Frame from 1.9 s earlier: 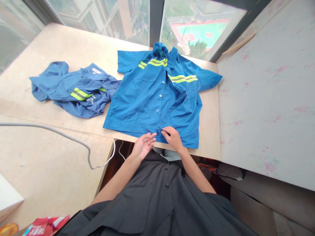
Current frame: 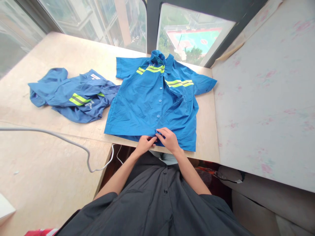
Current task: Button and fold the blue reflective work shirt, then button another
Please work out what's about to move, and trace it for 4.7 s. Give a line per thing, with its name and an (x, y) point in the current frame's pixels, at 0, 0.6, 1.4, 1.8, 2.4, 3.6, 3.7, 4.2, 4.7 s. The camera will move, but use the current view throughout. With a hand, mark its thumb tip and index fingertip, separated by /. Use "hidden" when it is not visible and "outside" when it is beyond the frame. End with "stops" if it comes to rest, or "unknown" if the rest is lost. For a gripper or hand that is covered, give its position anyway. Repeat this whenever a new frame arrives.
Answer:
right hand: (157, 134)/(155, 131) (158, 133)/(157, 134) (158, 133)/(158, 133) (160, 135)/(156, 134) (157, 138)/(155, 135) (162, 134)/(160, 134) (163, 133)/(161, 134) (159, 136)/(159, 131) (160, 135)/(156, 134)

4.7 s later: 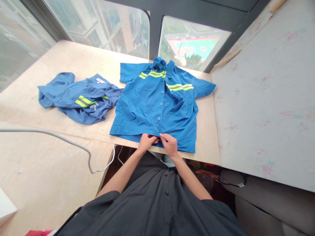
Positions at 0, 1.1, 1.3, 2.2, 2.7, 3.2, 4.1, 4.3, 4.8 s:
left hand: (161, 136)/(159, 137) (160, 133)/(158, 136) (159, 134)/(158, 136) (131, 129)/(135, 131) (122, 138)/(120, 142) (141, 139)/(136, 143) (150, 134)/(149, 135) (160, 128)/(162, 123) (161, 126)/(164, 125)
right hand: (161, 136)/(158, 135) (163, 134)/(162, 134) (163, 134)/(162, 134) (166, 140)/(166, 131) (175, 147)/(179, 133) (173, 146)/(171, 142) (171, 135)/(168, 128) (171, 127)/(165, 119) (170, 128)/(164, 126)

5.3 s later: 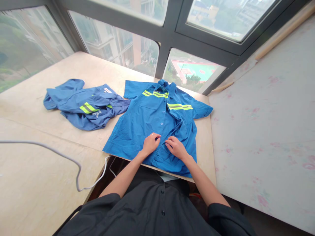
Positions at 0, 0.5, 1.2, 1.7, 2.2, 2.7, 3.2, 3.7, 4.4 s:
right hand: (167, 144)/(163, 142) (164, 143)/(164, 143) (166, 141)/(165, 141) (161, 139)/(160, 139) (163, 139)/(160, 140) (161, 141)/(159, 142) (161, 140)/(159, 140) stops

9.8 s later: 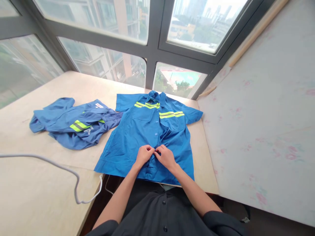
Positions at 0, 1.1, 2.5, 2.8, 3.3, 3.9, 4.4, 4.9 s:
bright blue work shirt with reflective stripes: (154, 135) (153, 136) (156, 141) (156, 140) (156, 139) (158, 139) (157, 139) (155, 140)
left hand: (152, 149)/(153, 153) (150, 158)/(149, 150) (141, 146)/(143, 140) (162, 142)/(163, 138) (159, 142)/(162, 140) stops
right hand: (155, 152)/(156, 152) (162, 148)/(160, 146) (186, 149)/(188, 144) (175, 145)/(174, 138) (165, 147)/(160, 143) (166, 148)/(161, 147) (169, 143)/(165, 142) (164, 126)/(164, 125)

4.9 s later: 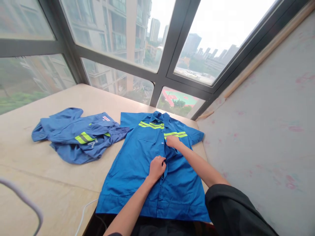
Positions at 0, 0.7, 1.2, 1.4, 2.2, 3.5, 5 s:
left hand: (163, 162)/(166, 159) (162, 164)/(165, 155) (162, 165)/(166, 161) (162, 165)/(166, 162) (162, 173)/(159, 164) (159, 172)/(159, 169) (163, 157)/(163, 158)
right hand: (167, 144)/(167, 143) (169, 137)/(168, 138) (166, 133)/(166, 131) (171, 126)/(171, 127) (162, 160)/(155, 153) (165, 158)/(163, 160) (167, 158)/(162, 157)

